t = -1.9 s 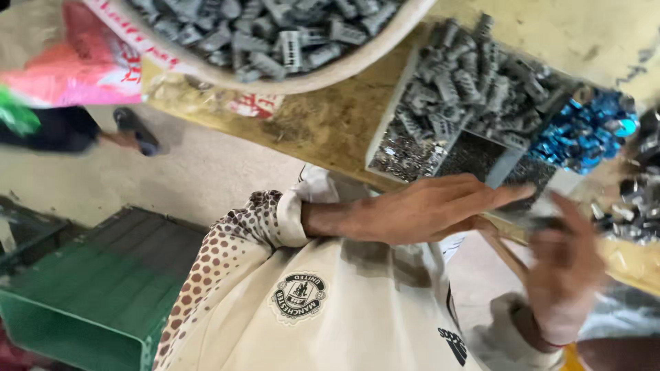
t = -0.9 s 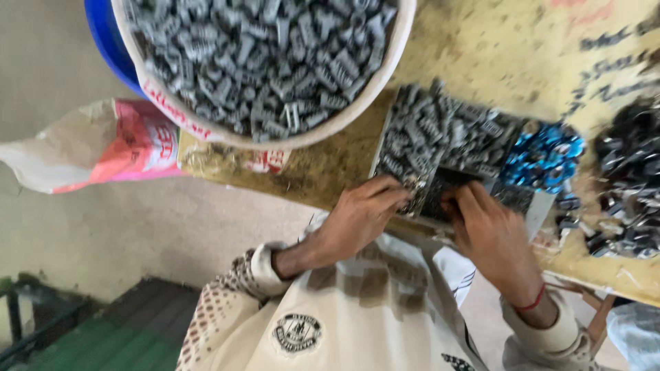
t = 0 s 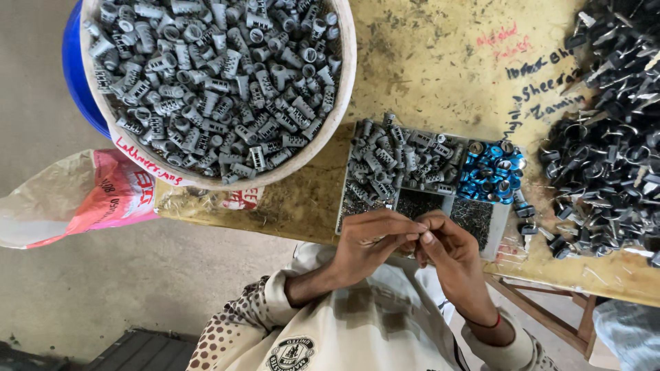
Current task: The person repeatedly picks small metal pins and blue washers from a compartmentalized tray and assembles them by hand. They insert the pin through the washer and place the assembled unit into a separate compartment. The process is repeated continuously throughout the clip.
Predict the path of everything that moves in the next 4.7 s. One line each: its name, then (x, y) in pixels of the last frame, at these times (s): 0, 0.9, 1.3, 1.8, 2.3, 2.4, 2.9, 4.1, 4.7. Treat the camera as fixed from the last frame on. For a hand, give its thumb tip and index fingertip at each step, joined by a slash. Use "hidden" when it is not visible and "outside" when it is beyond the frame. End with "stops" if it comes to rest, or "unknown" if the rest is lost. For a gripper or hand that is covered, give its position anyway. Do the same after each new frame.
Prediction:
grey lock cylinder: hidden hidden hidden hidden hidden hidden hidden (421, 245) (430, 259)
small metal shutter with pin: (421, 233) (414, 241) (417, 256) (423, 249) (426, 253) (424, 256) (417, 259) hidden hidden
left hand: (408, 237)/(419, 226) (407, 242)/(410, 236) (406, 253)/(408, 244) (416, 246)/(422, 242) (415, 251)/(419, 244) (414, 256)/(420, 246) (409, 260)/(412, 256) (417, 246)/(416, 241) (419, 266)/(429, 258)
right hand: (426, 235)/(416, 232) (463, 240)/(469, 232) (484, 240)/(489, 237) (430, 259)/(439, 255) (425, 252)/(443, 251) (421, 255)/(435, 252) (441, 163)/(448, 145) (436, 250)/(424, 231) (501, 177)/(509, 170)

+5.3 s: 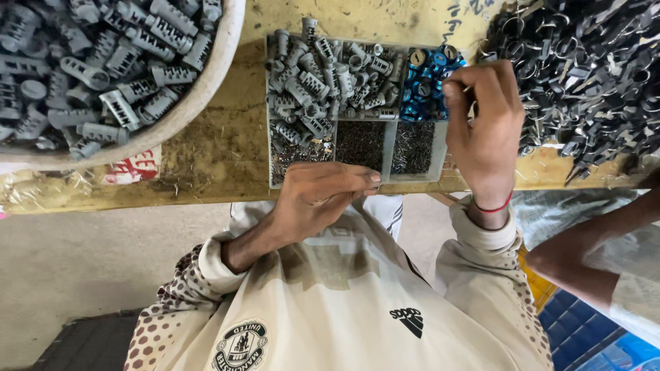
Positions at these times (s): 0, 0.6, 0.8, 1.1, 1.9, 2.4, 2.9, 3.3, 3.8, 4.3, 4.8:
blue metal cap: hidden (396, 184) (392, 182) (393, 190) (376, 202) (382, 200) (381, 212) hidden hidden hidden hidden
black-headed key: hidden hidden hidden hidden hidden (446, 185) (401, 229) hidden hidden hidden hidden
left hand: (357, 188)/(367, 183) (368, 198)/(378, 186) (368, 200)/(378, 188) (366, 203)/(375, 191) (373, 204)/(378, 187) (377, 207)/(381, 186) (367, 225)/(364, 209) (304, 183)/(300, 175) (295, 178)/(298, 164) (298, 178)/(303, 163) (356, 190)/(363, 175)
right hand: (439, 90)/(446, 85) (412, 184)/(403, 171) (404, 194)/(397, 172) (407, 191)/(400, 179) (454, 174)/(456, 153) (438, 185)/(464, 174) (379, 243)/(378, 194) (411, 159)/(406, 149) (363, 167)/(367, 156) (366, 165)/(366, 155) (382, 184)/(374, 182)

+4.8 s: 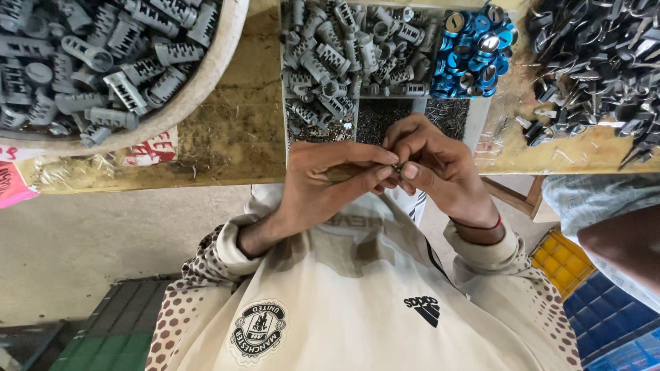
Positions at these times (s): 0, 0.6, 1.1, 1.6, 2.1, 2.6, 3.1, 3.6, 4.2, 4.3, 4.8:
small metal shutter with pin: (397, 168) (394, 163) (390, 166) (387, 163) (394, 175) (397, 166) (394, 167) (390, 187) (398, 180) stops
left hand: (380, 172)/(388, 156) (378, 169)/(387, 155) (377, 168)/(383, 142) (377, 167)/(386, 157) (385, 178)/(388, 169) (386, 169)/(392, 162) (381, 170)/(386, 161) (380, 188)/(384, 179) (391, 185)/(394, 178) stops
right hand: (408, 166)/(399, 163) (405, 153)/(404, 142) (397, 168)/(399, 155) (435, 150)/(440, 140) (458, 141)/(462, 139) (409, 168)/(422, 162) (393, 163)/(409, 162) (399, 178)/(405, 154) (416, 68)/(424, 60) (411, 58)/(420, 50) (409, 64)/(418, 54)

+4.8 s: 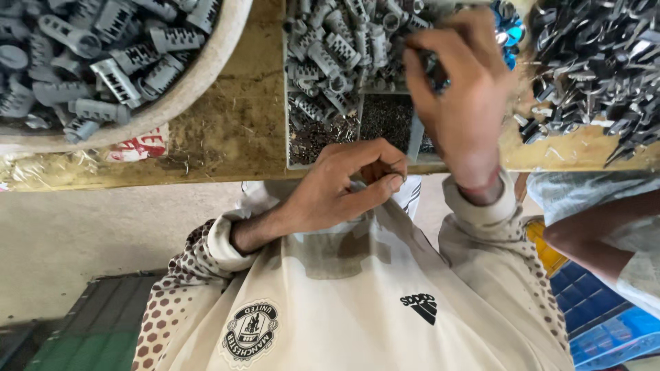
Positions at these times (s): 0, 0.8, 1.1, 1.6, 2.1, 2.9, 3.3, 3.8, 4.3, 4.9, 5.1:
blue metal cap: hidden hidden hidden hidden hidden (422, 163) (399, 176) (394, 195) (406, 179) (402, 180) (411, 197)
black-headed key: hidden hidden hidden hidden hidden hidden hidden hidden (471, 185) (423, 183) hidden
left hand: (396, 181)/(398, 173) (381, 169)/(378, 167) (379, 165)/(371, 166) (381, 169)/(370, 168) (388, 175)/(389, 154) (388, 180)/(396, 172) (380, 186)/(384, 181) (388, 201)/(397, 179) (397, 179)/(409, 161) (392, 188)/(407, 163) (381, 202)/(411, 180)
right hand: (412, 58)/(423, 48) (397, 165)/(397, 141) (406, 156)/(394, 148) (408, 156)/(401, 152) (392, 182)/(402, 153) (439, 164)/(431, 149) (410, 182)/(413, 166) (460, 164)/(459, 146) (480, 169)/(478, 163) (434, 180)/(437, 161) (424, 189)/(426, 165)

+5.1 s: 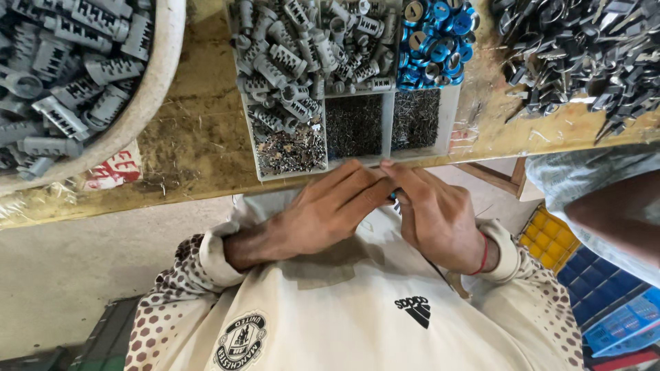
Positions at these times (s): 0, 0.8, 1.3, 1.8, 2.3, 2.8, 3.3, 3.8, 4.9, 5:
small metal shutter with pin: hidden hidden hidden (364, 167) (361, 156) (371, 153) (368, 160) (361, 172) (372, 166) (374, 167)
left hand: (366, 203)/(390, 178) (292, 156)/(293, 149) (294, 169)/(290, 157) (351, 169)/(354, 155) (352, 163)/(351, 151) (350, 168)/(360, 159) (361, 167)/(362, 154) (354, 174)/(355, 165) (363, 169)/(368, 159) (362, 171)/(367, 163)
right hand: (406, 186)/(401, 162) (355, 152)/(363, 137) (354, 147)/(361, 138) (389, 139)/(383, 135) (372, 155)/(368, 153) (378, 149)/(372, 149) (376, 149)/(383, 145) (409, 133)/(413, 127) (379, 168)/(390, 159) (382, 173)/(389, 165)

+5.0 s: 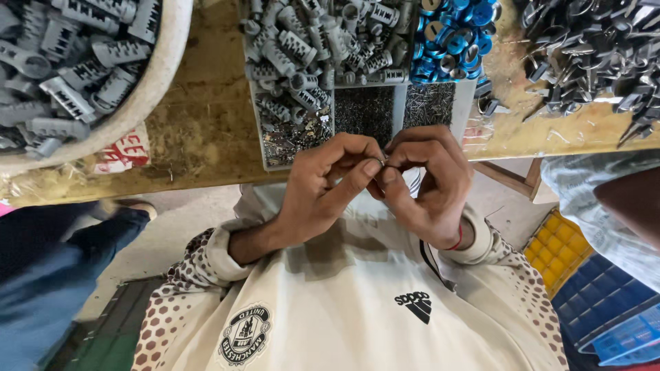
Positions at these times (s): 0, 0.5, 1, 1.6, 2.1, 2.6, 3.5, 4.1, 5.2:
grey lock cylinder: hidden hidden hidden hidden hidden (387, 162) (372, 164) (394, 163) hidden
small metal shutter with pin: (384, 162) (372, 168) (375, 173) (383, 169) (344, 155) hidden hidden hidden hidden
left hand: (372, 166)/(378, 157) (367, 172)/(370, 164) (367, 173)/(370, 173) (377, 171)/(378, 163) (334, 157)/(339, 150) (369, 170)/(364, 167) (367, 174)/(368, 161) (377, 187)/(382, 181) (377, 199)/(389, 185)
right hand: (392, 169)/(400, 160) (383, 170)/(385, 165) outside (419, 88)/(422, 78) (370, 133)/(379, 115) (382, 159)/(388, 145) (431, 110)/(440, 105) (497, 57)/(495, 75) (403, 184)/(412, 154)

